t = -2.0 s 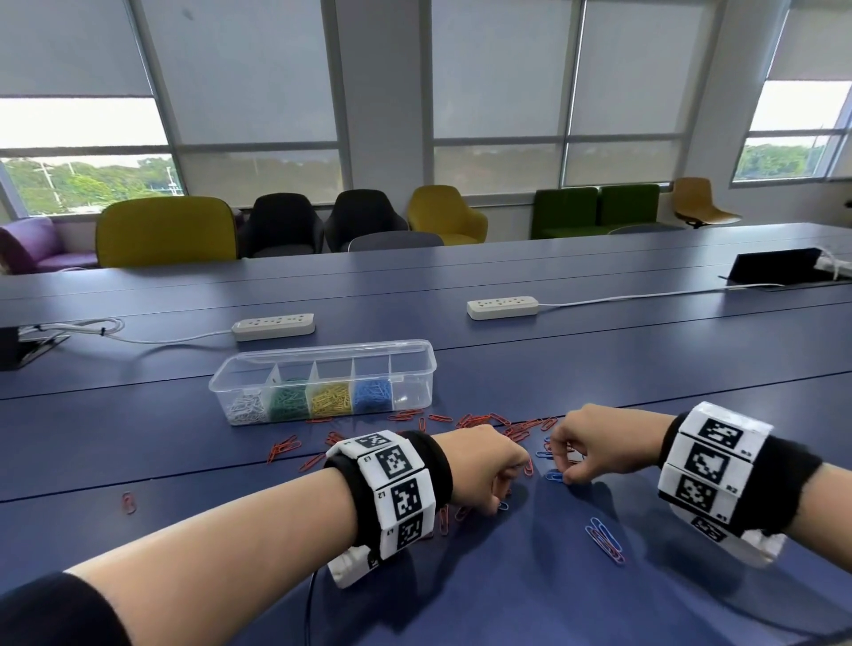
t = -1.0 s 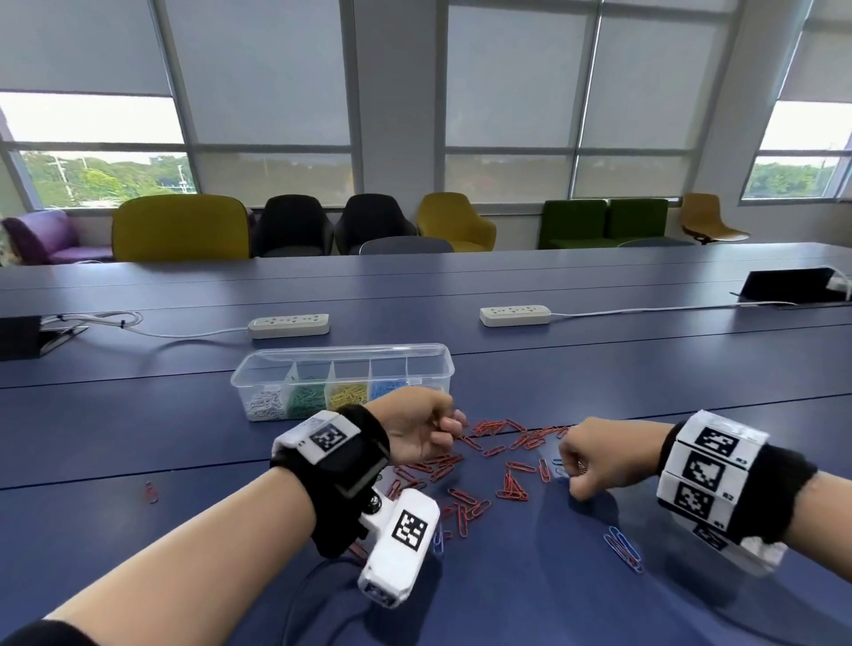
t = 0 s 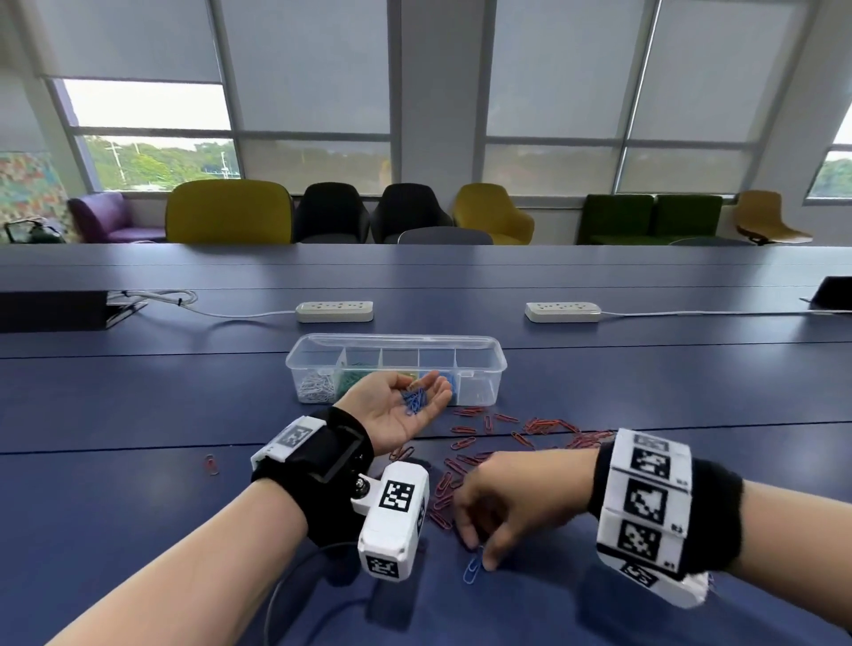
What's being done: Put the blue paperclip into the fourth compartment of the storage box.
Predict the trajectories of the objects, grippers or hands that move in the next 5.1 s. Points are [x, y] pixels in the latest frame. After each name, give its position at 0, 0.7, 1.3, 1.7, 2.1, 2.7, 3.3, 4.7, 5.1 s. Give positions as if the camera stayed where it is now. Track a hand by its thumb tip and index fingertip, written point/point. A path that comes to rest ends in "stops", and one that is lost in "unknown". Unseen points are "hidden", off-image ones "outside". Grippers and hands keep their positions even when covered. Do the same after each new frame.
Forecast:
bunch of blue paperclips: [414, 400] [421, 383] hidden hidden hidden hidden hidden hidden hidden
small cluster of blue paperclips: [693, 564] [693, 564] [693, 564] [693, 564] [693, 567] [659, 495] [637, 458] stops
left hand: [415, 382]/[440, 377] [424, 360]/[436, 354] [458, 340]/[464, 345] [542, 365]/[537, 366] [675, 561]/[677, 549] [608, 529]/[604, 522] [590, 514]/[583, 499] [623, 461]/[621, 445] [623, 459]/[608, 456]
right hand: [478, 563]/[470, 545] [453, 357]/[461, 317] [479, 375]/[482, 324] [654, 520]/[634, 505] [686, 576]/[664, 546] [659, 499]/[672, 495] [643, 445]/[656, 453] [633, 423]/[662, 449] [634, 426]/[651, 443]

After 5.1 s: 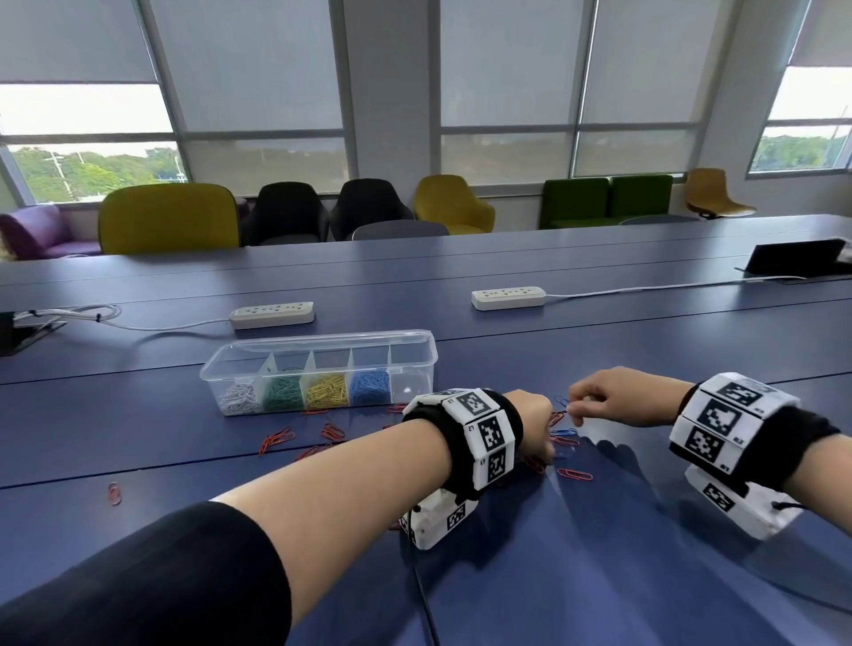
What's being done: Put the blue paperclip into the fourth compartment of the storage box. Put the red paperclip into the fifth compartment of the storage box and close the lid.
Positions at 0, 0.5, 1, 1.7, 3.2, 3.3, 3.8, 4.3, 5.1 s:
small cluster of blue paperclips: [563, 434] [555, 429] [469, 419] [348, 405] hidden hidden hidden hidden hidden
bunch of red paperclips: [488, 438] [488, 438] [488, 438] [488, 438] [488, 438] [488, 438] [367, 484] [377, 473] [365, 478]
left hand: [551, 443]/[538, 441] [462, 361]/[487, 346] [357, 369]/[368, 366] [355, 383]/[366, 369] [152, 452]/[145, 444] [152, 495]/[146, 479] [311, 456]/[308, 423] [357, 438]/[346, 400] [338, 473]/[345, 434]
right hand: [563, 408]/[578, 424] [561, 435]/[566, 431] [522, 402]/[527, 405] [354, 319]/[358, 313] [533, 388]/[556, 399] [554, 412]/[590, 426] [492, 398]/[514, 403] [437, 412]/[448, 400] [437, 437]/[446, 427]

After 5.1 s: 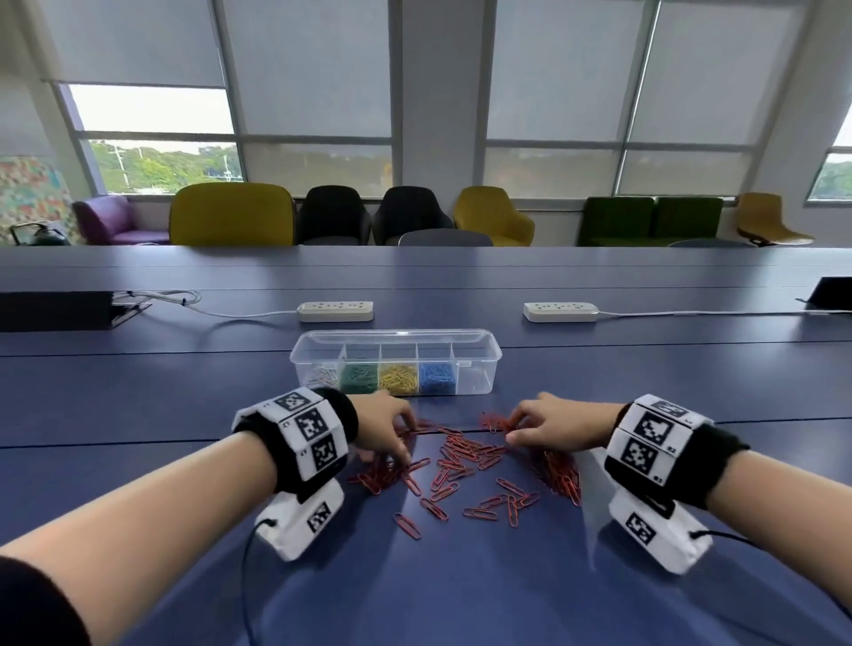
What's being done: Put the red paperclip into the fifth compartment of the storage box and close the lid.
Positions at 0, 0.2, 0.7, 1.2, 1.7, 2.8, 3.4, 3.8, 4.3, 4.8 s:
clear plastic storage box: [395, 362] [395, 362] [395, 362] [395, 362] [395, 362] [384, 374] [371, 374] stops
bunch of red paperclips: [463, 462] [466, 462] [479, 464] [502, 470] [486, 470] [469, 463] [464, 462] [464, 462] [474, 466] [460, 481]
left hand: [411, 461]/[414, 426] [423, 444]/[417, 421] [443, 455]/[426, 442] [452, 472]/[440, 454] [429, 498]/[425, 465] [376, 381]/[386, 379] [373, 374]/[378, 373] stops
right hand: [503, 437]/[508, 430] [515, 413]/[511, 414] [538, 415]/[542, 425] [525, 415]/[526, 424] [510, 477]/[510, 452] [487, 461]/[473, 452] [466, 340]/[457, 339] [388, 386]/[386, 386] [438, 427]/[428, 414] [457, 525]/[417, 465]

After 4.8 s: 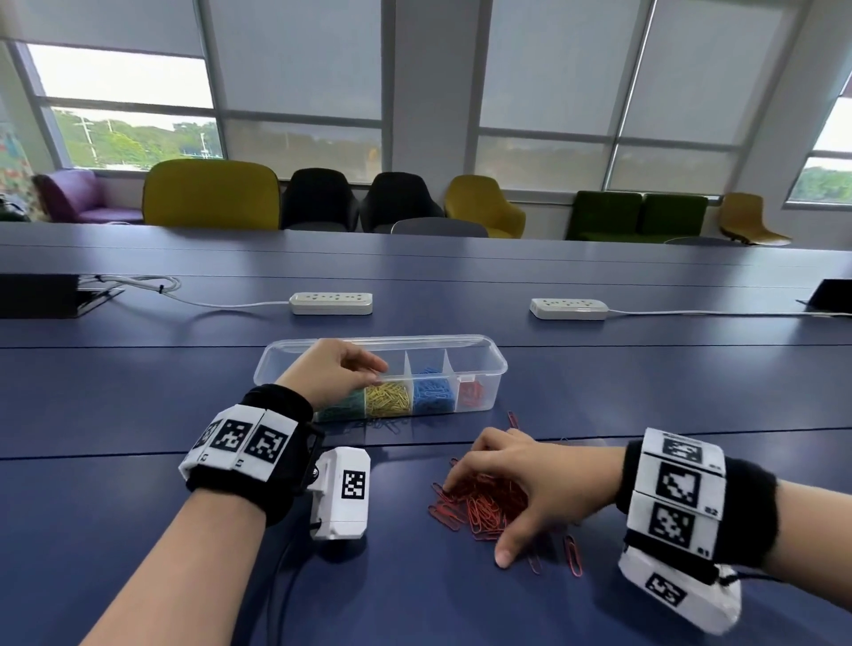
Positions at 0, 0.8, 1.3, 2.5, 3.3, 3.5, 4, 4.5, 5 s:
bunch of red paperclips: [490, 503] [534, 505] [534, 505] [526, 515] [498, 450] [511, 487] [511, 487] [513, 488] [532, 509]
right hand: [487, 554]/[438, 483] [498, 381]/[483, 379] [483, 325]/[502, 353] [544, 580]/[471, 491] [500, 455]/[487, 441] [492, 370]/[481, 359] [430, 423]/[416, 420] [478, 470]/[450, 428] [559, 563]/[489, 509]

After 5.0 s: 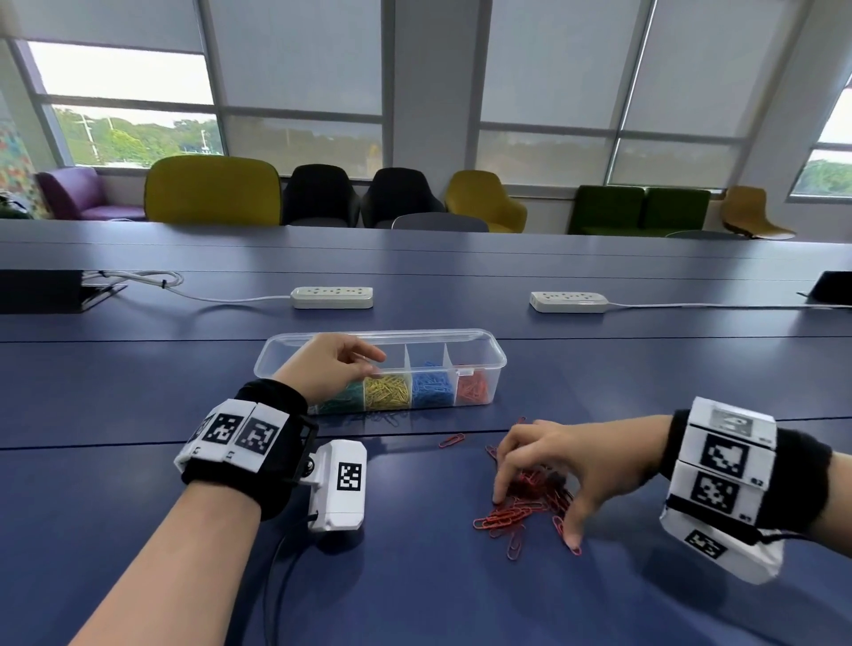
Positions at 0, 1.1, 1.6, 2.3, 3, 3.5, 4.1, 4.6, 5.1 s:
bunch of red paperclips: [528, 495] [523, 486] [509, 500] [488, 467] [553, 509] [555, 504] [538, 485] [527, 442] [502, 413]
right hand: [554, 547]/[486, 496] [459, 331]/[473, 336] [491, 515]/[470, 470] [489, 472]/[476, 470] [431, 416]/[433, 422] [538, 500]/[502, 448] [513, 486]/[504, 474] [518, 427]/[508, 427] [431, 407]/[429, 402]

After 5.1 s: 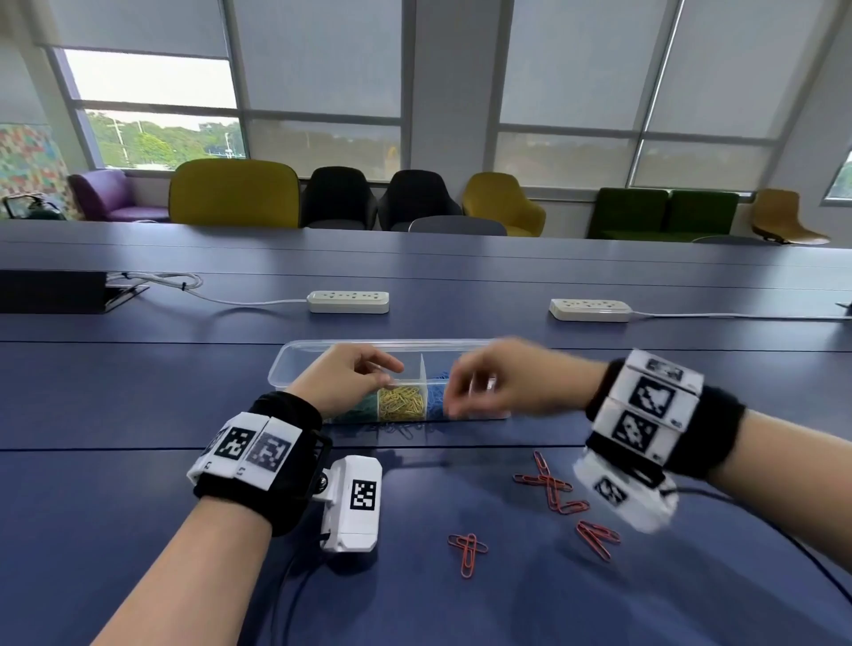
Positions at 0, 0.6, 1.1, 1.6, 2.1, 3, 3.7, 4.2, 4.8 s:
bunch of red paperclips: [521, 428] [494, 393] [494, 393] [494, 393] [494, 393] [494, 393] [494, 393] [494, 393] hidden
few crossed red paperclips: [467, 550] [466, 537] [492, 369] hidden hidden hidden hidden hidden hidden
small bunch of red paperclips: [562, 498] [562, 498] [562, 498] [604, 502] [655, 523] [692, 506] [542, 325] hidden hidden
left hand: [395, 379]/[406, 374] [394, 380]/[405, 375] [394, 377]/[403, 372] [500, 415]/[501, 413] [559, 502]/[534, 476] [561, 485]/[561, 481] [483, 348]/[480, 358] [529, 475]/[526, 458] [520, 426]/[533, 426]
right hand: [447, 421]/[445, 415] [471, 538]/[460, 532] [476, 350]/[480, 344] [574, 476]/[538, 469] [575, 544]/[577, 502] [605, 492]/[615, 489] [496, 329]/[495, 328] [571, 528]/[565, 504] [563, 424]/[574, 416]

